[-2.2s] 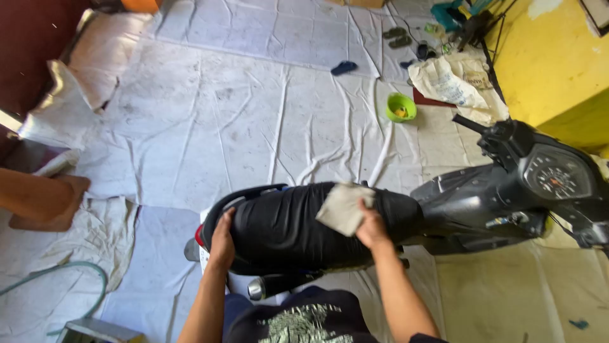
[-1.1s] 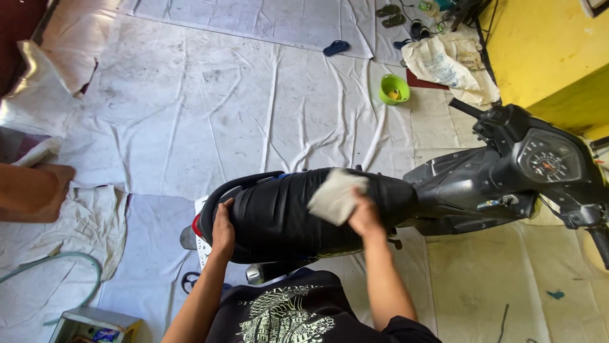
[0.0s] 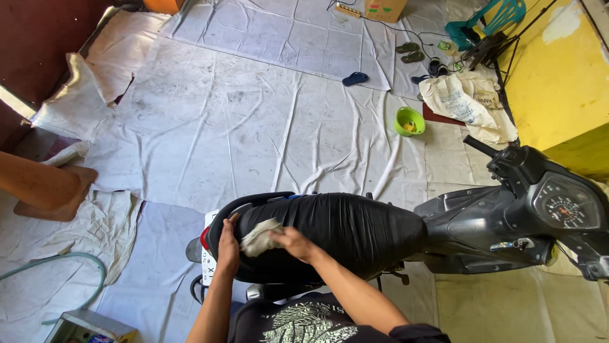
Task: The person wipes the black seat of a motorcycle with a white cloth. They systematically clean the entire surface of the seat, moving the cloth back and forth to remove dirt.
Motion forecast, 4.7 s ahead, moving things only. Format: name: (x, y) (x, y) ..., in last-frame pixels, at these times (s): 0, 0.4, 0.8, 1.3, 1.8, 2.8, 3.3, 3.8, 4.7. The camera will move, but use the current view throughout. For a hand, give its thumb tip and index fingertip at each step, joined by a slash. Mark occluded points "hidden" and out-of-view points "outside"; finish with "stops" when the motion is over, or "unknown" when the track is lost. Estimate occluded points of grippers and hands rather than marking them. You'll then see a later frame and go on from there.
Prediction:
white folded cloth: (262, 237) (378, 216) (375, 213) (297, 222) (401, 181) (269, 249) (400, 204) (310, 217) (346, 200)
left hand: (225, 217)/(239, 211) (228, 213)/(241, 208) (232, 216)/(242, 211) (230, 216)/(241, 211) (234, 216)/(245, 211) (222, 219)/(241, 211) (230, 214)/(241, 210) (234, 212)/(244, 210) (247, 215)/(246, 212)
right hand: (265, 234)/(266, 238) (393, 207)/(390, 209) (362, 216)/(374, 210) (308, 223)/(308, 239) (397, 183)/(400, 189) (274, 262)/(268, 245) (396, 207)/(394, 220) (303, 227)/(309, 206) (332, 203)/(338, 191)

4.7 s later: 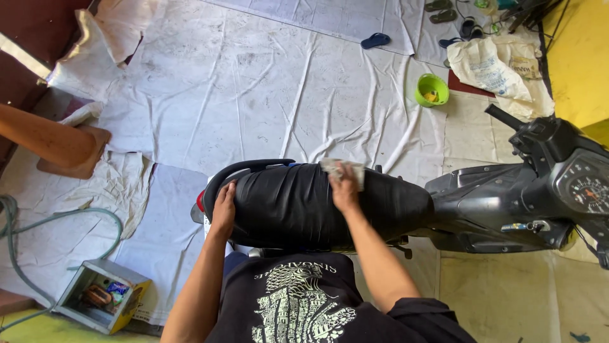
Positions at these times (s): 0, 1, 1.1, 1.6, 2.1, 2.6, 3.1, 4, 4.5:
white folded cloth: (344, 172) (318, 178) (274, 188) (359, 191) (258, 199) (383, 184) (379, 190) (248, 195) (357, 183)
left hand: (234, 180)/(236, 177) (232, 182)/(232, 177) (229, 181)/(230, 175) (228, 180)/(229, 173) (220, 178)/(233, 176) stops
right hand: (328, 175)/(336, 162) (311, 186)/(309, 169) (280, 209)/(258, 187) (363, 185)/(363, 194) (252, 220)/(242, 202) (394, 179)/(383, 187) (362, 181)/(368, 181) (245, 203)/(246, 200) (373, 173)/(366, 174)

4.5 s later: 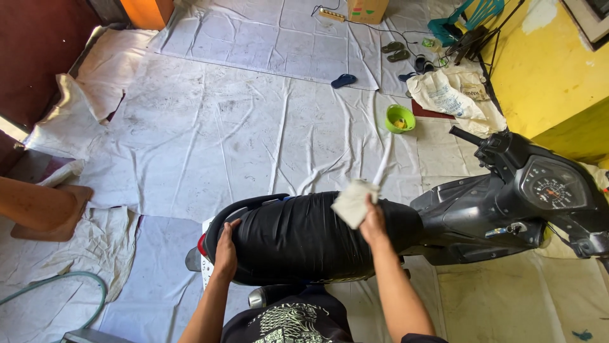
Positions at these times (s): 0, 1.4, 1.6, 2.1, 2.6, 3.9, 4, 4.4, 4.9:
white folded cloth: (354, 203) (263, 242) (292, 259) (399, 269) (286, 226) (315, 206) (339, 202) (415, 196) (257, 221)
left hand: (228, 219)/(241, 215) (225, 211)/(240, 209) (223, 212)/(237, 209) (225, 217)/(239, 213) (220, 219)/(236, 215) (226, 221)/(238, 217) (233, 220)/(237, 217) (240, 219)/(236, 218) (218, 217)/(235, 213)
right hand: (367, 191)/(360, 193) (273, 263)/(248, 254) (297, 275)/(280, 270) (401, 276)/(397, 266) (272, 230)/(276, 223) (318, 211)/(313, 211) (347, 197)/(343, 204) (411, 196)/(411, 201) (253, 243)/(243, 224)

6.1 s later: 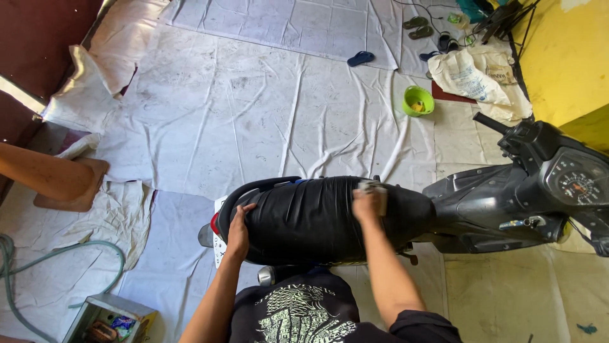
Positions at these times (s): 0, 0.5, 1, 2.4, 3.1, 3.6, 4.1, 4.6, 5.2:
white folded cloth: (371, 195) (287, 201) (405, 173) (327, 194) (367, 213) (316, 197) (307, 233) (423, 195) (275, 217)
left hand: (240, 204)/(257, 201) (241, 207)/(259, 204) (239, 209)/(258, 210) (239, 205)/(255, 202) (237, 205)/(254, 202) (237, 208)/(251, 197) (238, 206)/(248, 198) (241, 208)/(252, 202) (235, 215)/(252, 210)
right hand: (357, 189)/(359, 191) (297, 200)/(296, 196) (402, 175)/(400, 178) (311, 205)/(309, 190) (388, 210)/(383, 206) (297, 207)/(298, 194) (324, 218)/(320, 216) (425, 191)/(427, 193) (286, 223)/(275, 217)

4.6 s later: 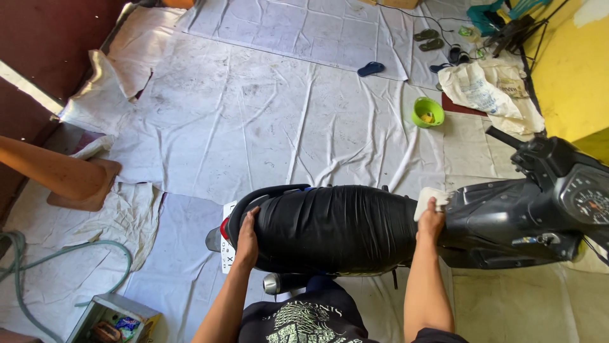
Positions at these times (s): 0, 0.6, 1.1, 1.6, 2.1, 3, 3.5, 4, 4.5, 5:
white folded cloth: (430, 201) (283, 219) (424, 176) (303, 191) (298, 233) (286, 222) (415, 180) (304, 197) (302, 239) (359, 207)
left hand: (250, 209)/(260, 203) (244, 216)/(259, 211) (245, 210)/(259, 206) (244, 208)/(256, 204) (240, 210)/(258, 206) (243, 209)/(262, 206) (244, 216)/(263, 214) (244, 217)/(264, 216) (240, 214)/(261, 208) (238, 213)/(255, 207)
right hand: (432, 197)/(434, 200) (293, 226)/(282, 219) (434, 172)/(424, 180) (288, 202)/(289, 194) (306, 225)/(304, 222) (280, 237)/(270, 227) (435, 177)/(423, 179) (290, 208)/(284, 199) (317, 228)/(312, 235) (359, 218)/(360, 209)

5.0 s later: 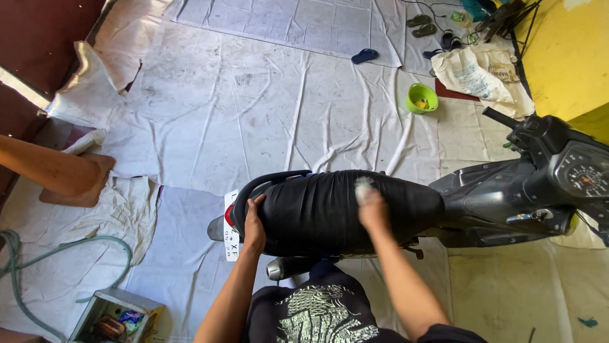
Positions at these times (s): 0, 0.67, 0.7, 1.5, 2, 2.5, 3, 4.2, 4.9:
white folded cloth: (365, 191) (368, 185) (377, 177) (327, 187) (438, 168) (303, 174) (379, 149) (392, 176) (318, 206)
left hand: (249, 195)/(265, 190) (255, 191)/(269, 186) (255, 191)/(269, 186) (264, 203)/(265, 197) (265, 204)/(264, 195) (260, 198)/(257, 196) (263, 200)/(255, 197) (251, 194)/(261, 189) (251, 193)/(261, 188)
right hand: (365, 202)/(366, 193) (382, 179)/(378, 178) (391, 176)/(389, 174) (336, 187)/(339, 177) (433, 177)/(435, 173) (306, 184)/(307, 171) (375, 149)/(385, 144) (379, 176)/(393, 176) (318, 202)/(321, 197)

